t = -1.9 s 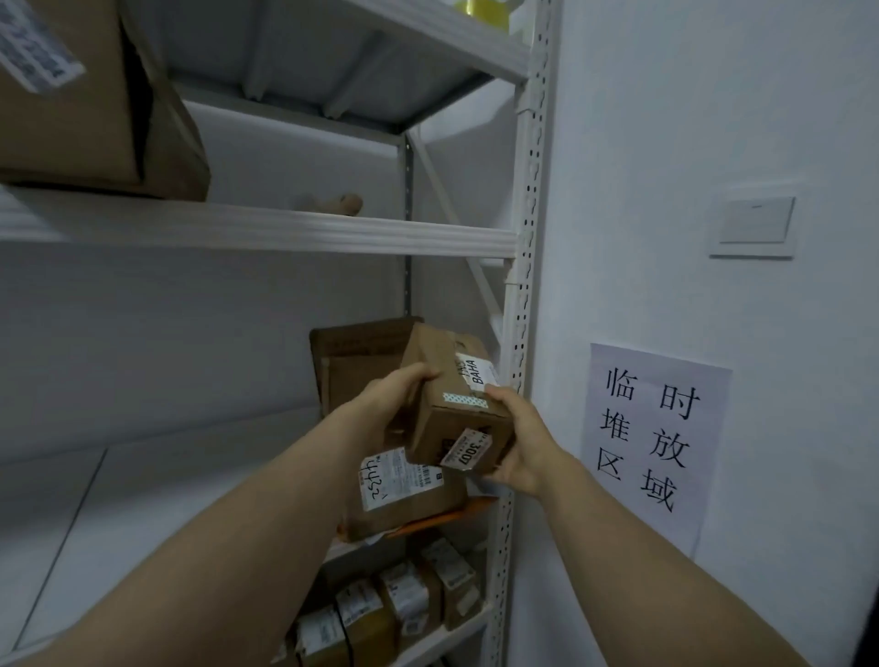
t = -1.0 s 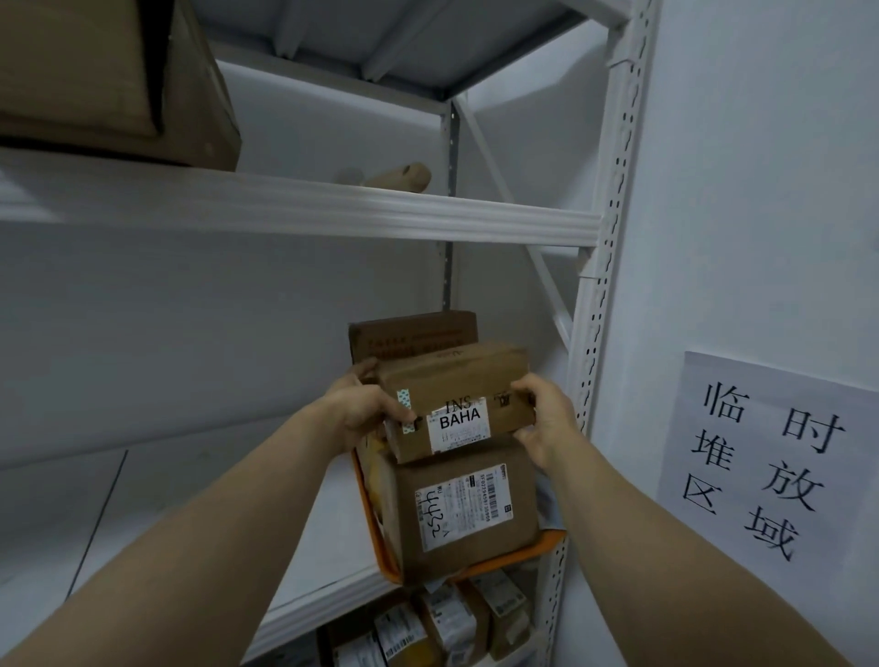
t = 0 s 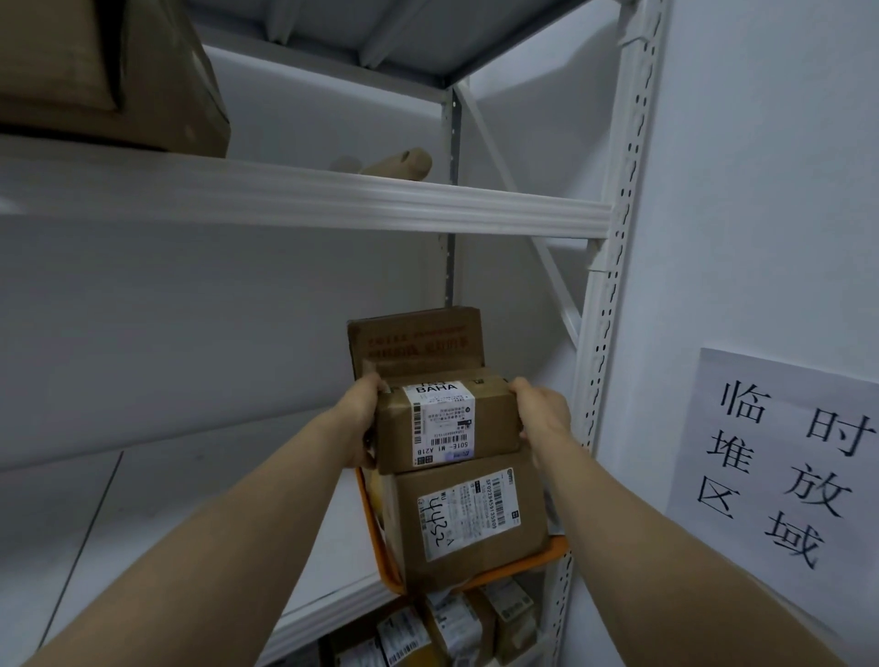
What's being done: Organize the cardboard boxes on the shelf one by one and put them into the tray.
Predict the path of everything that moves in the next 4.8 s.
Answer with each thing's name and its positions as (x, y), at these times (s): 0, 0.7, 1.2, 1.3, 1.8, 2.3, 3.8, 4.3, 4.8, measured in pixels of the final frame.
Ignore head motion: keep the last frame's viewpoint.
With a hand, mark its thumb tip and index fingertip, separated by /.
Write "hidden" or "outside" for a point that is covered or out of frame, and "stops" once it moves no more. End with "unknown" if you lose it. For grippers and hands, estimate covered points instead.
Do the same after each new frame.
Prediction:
small cardboard box with BAHA label: (445, 419) (424, 413) stops
long cardboard box: (107, 76) (107, 76) (107, 76) (107, 76) (81, 9) (335, 23) (776, 571) (847, 628) (806, 581)
left hand: (389, 389)/(400, 408) (403, 306)/(417, 308) outside outside outside (376, 37)/outside outside/(761, 636) (851, 564)/(871, 626) outside
right hand: (516, 382)/(513, 401) (491, 300)/(479, 303) outside outside outside (564, 65)/(490, 52) outside outside outside

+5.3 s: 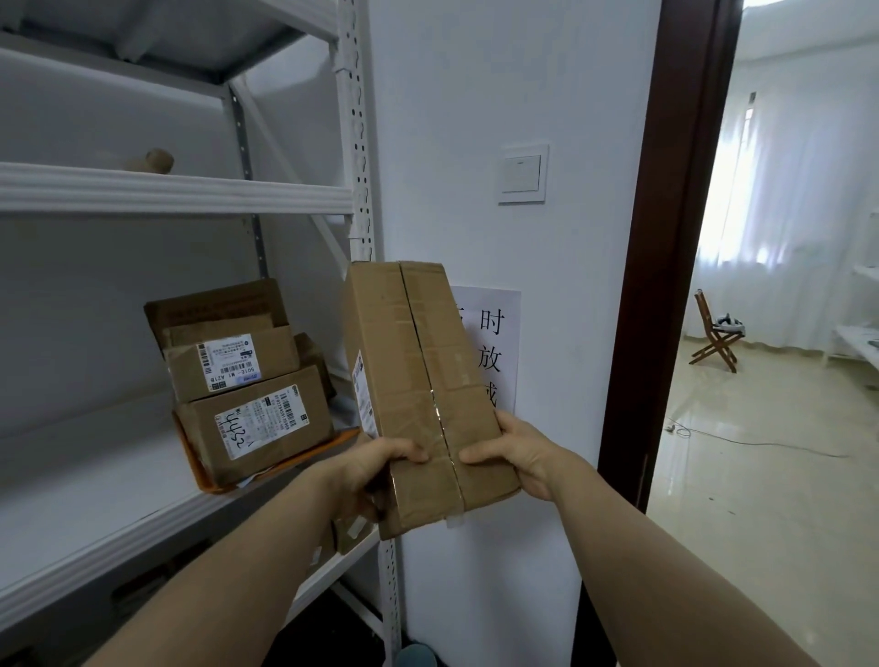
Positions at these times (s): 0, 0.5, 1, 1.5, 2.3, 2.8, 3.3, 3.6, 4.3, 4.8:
long cardboard box: (426, 396) (438, 397) (452, 472) (466, 472) (456, 422) (447, 422) (393, 380) (371, 352) (361, 336) (352, 329)
left hand: (436, 463)/(414, 453) (423, 486)/(410, 432) (374, 364)/(415, 441) (419, 510)/(432, 422) (428, 499)/(429, 434) (461, 438)/(410, 399) (443, 381)/(354, 365) (420, 340)/(353, 348) (407, 335)/(334, 346) (393, 317)/(323, 331)
right hand: (458, 468)/(458, 426) (477, 375)/(463, 407) (520, 383)/(490, 412) (532, 385)/(486, 435) (483, 493)/(487, 424) (473, 436)/(481, 429) (446, 389)/(453, 395) (431, 364)/(436, 370) (422, 354)/(423, 358) (413, 340)/(412, 345)

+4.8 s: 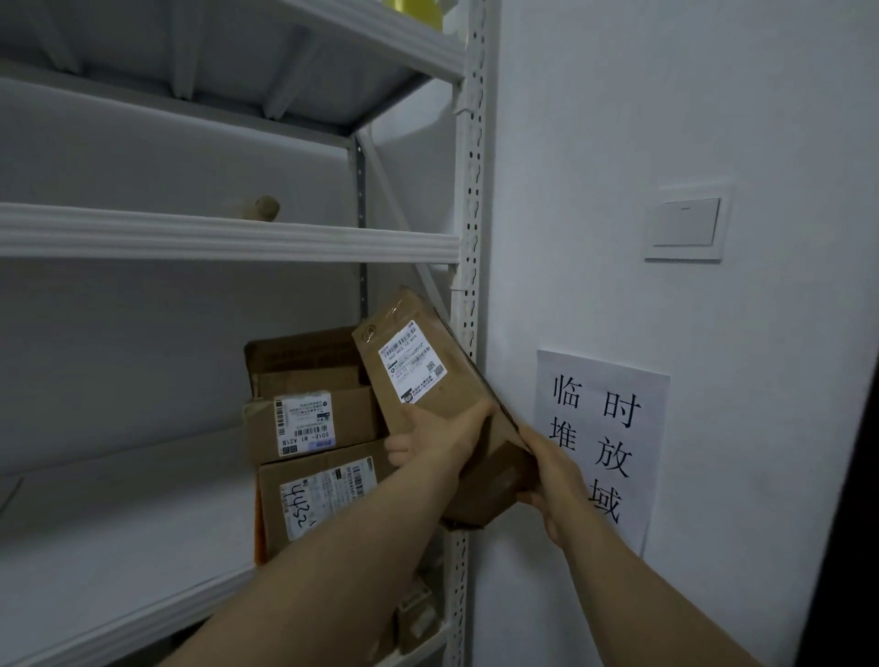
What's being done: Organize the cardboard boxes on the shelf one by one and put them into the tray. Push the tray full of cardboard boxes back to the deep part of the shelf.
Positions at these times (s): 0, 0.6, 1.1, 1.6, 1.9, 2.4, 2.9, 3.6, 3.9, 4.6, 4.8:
long cardboard box: (442, 406) (412, 354) (357, 329) (326, 342) stops
left hand: (495, 402)/(408, 405) (419, 315)/(392, 347) (307, 267)/(331, 307) (245, 312)/(267, 350) (231, 313)/(258, 344) (216, 431)/(210, 454) (253, 471)/(257, 517) (228, 462)/(215, 522) (227, 404)/(204, 427) (226, 434)/(248, 464) (251, 479)/(288, 490)
right hand: (516, 430)/(514, 434) (485, 340)/(492, 346) (375, 319)/(401, 296) (338, 345)/(382, 326) (347, 364)/(398, 337) (422, 403)/(421, 404) (439, 492)/(433, 501) (423, 460)/(426, 474) (374, 385)/(392, 378) (413, 430)/(401, 435) (413, 481)/(409, 500)

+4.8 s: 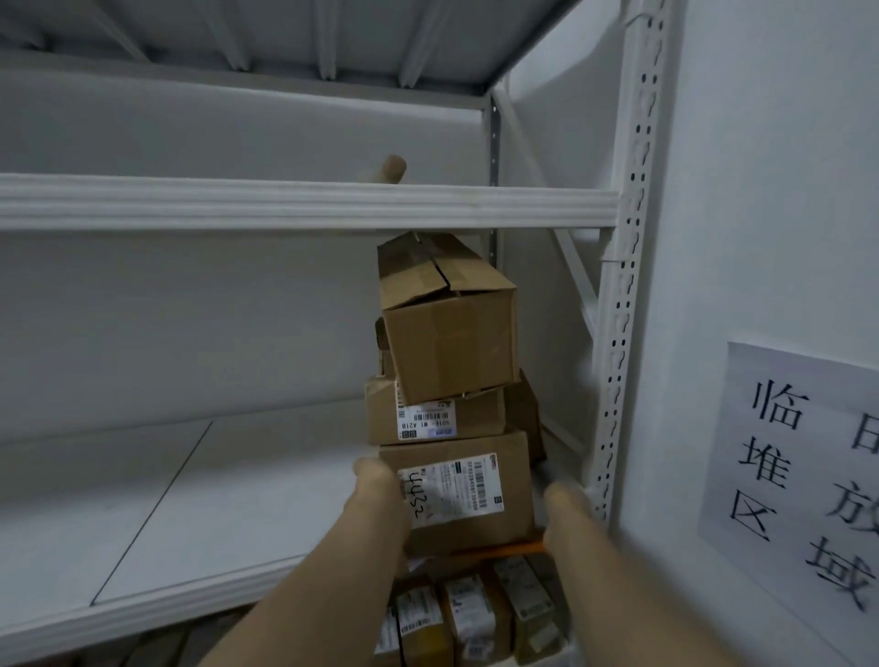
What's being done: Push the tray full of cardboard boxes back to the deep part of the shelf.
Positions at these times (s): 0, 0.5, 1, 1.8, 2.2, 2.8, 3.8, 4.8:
small cardboard box with BAHA label: (435, 413) (435, 413) (384, 411) (331, 398) (317, 386) (306, 375) (325, 373) (319, 350)
long cardboard box: (446, 319) (446, 319) (392, 316) (347, 307) (343, 302) (336, 296) (345, 298) (348, 284)
orange plastic tray: (481, 553) (476, 554) (437, 554) (381, 539) (356, 526) (333, 507) (382, 498) (372, 466)
small taped cardboard box: hidden hidden hidden (409, 372) (396, 367) (386, 364) (394, 362) (381, 349)
cardboard box marked 4432: (455, 491) (451, 490) (404, 488) (360, 467) (353, 457) (338, 442) (333, 437) (329, 412)
cardboard box with red band: hidden hidden (474, 347) (453, 347) (448, 347) (443, 346) (457, 345) (449, 341)
HYNAUT cardboard box: (523, 415) (523, 415) (495, 425) (474, 431) (466, 430) (456, 427) (463, 429) (443, 420)
pale blue-grey mailer bag: (557, 500) (557, 500) (509, 507) (444, 509) (419, 503) (395, 496) (389, 497) (353, 465)
left hand: (370, 459)/(407, 475) (372, 479)/(403, 507) (314, 488)/(339, 518) (276, 425)/(288, 448) (270, 395)/(264, 404) (263, 405)/(284, 416) (315, 449)/(332, 472) (298, 415)/(319, 426)
right hand: (543, 485)/(536, 506) (538, 537)/(545, 535) (496, 550)/(498, 544) (406, 547)/(400, 557) (369, 545)/(364, 545) (329, 518)/(314, 534) (402, 510)/(415, 496) (354, 476)/(354, 473)

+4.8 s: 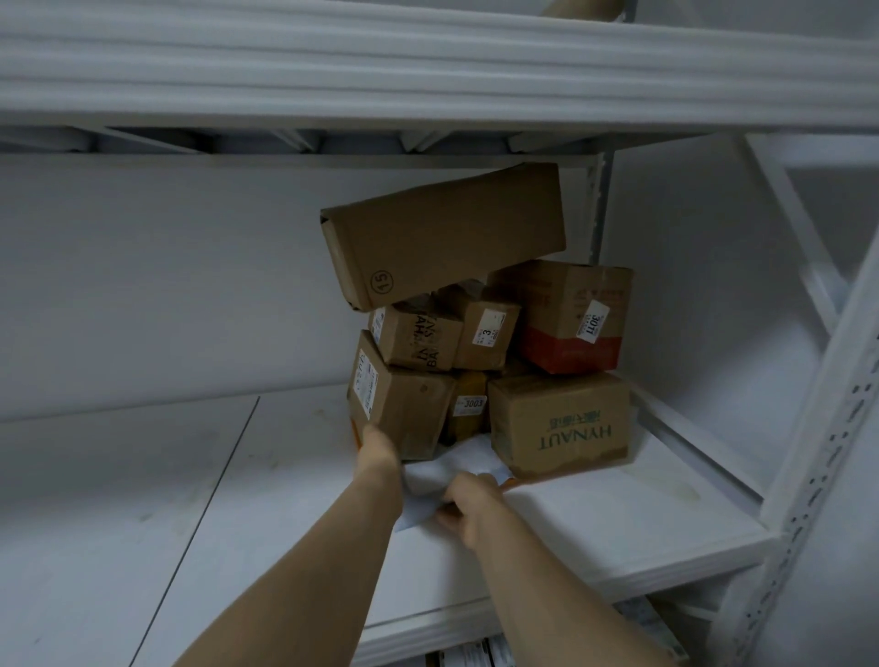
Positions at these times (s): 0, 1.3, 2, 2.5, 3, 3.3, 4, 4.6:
small cardboard box with BAHA label: (416, 337) (416, 337) (418, 335) (431, 336) (463, 371) (483, 391) (450, 462) (443, 481)
long cardboard box: (445, 235) (434, 232) (434, 229) (429, 226) (433, 235) (431, 241) (427, 256) (419, 254)
orange plastic tray: (460, 474) (378, 474) stops
HYNAUT cardboard box: (560, 425) (578, 416) stops
pale blue-grey mailer bag: (442, 479) (418, 502) stops
left hand: (373, 416)/(397, 427) (364, 296)/(334, 281) (356, 278)/(372, 261) (359, 270)/(383, 277) (374, 256)/(395, 266) (387, 265)/(398, 275) (395, 276)/(388, 295) (384, 243)/(383, 287)
right hand: (444, 493)/(442, 488) (374, 345)/(455, 299) (384, 329)/(448, 314) (389, 334)/(456, 314) (485, 386)/(507, 349) (543, 419)/(539, 374) (493, 449)/(469, 410) (442, 477)/(429, 393)

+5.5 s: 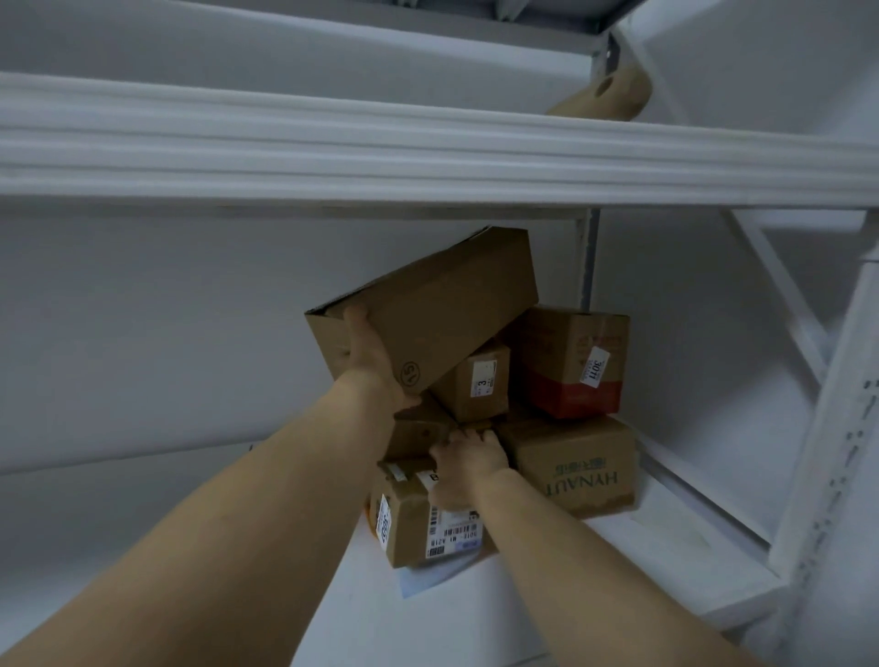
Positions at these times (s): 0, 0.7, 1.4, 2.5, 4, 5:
long cardboard box: (426, 314) (412, 291) (387, 293) (385, 332) (342, 348) (418, 382)
small taped cardboard box: (474, 381) (466, 368) (475, 375) (468, 482) (462, 451) (553, 434)
left hand: (371, 295)/(399, 327) (362, 277)/(380, 303) (334, 283)/(341, 313) (319, 323)/(291, 372) (311, 325)/(266, 393) (418, 357)/(327, 414)
right hand: (432, 487)/(435, 455) (446, 366)/(502, 321) (476, 372)/(510, 354) (493, 522)/(494, 416) (396, 444)/(470, 393) (580, 387)/(572, 358)

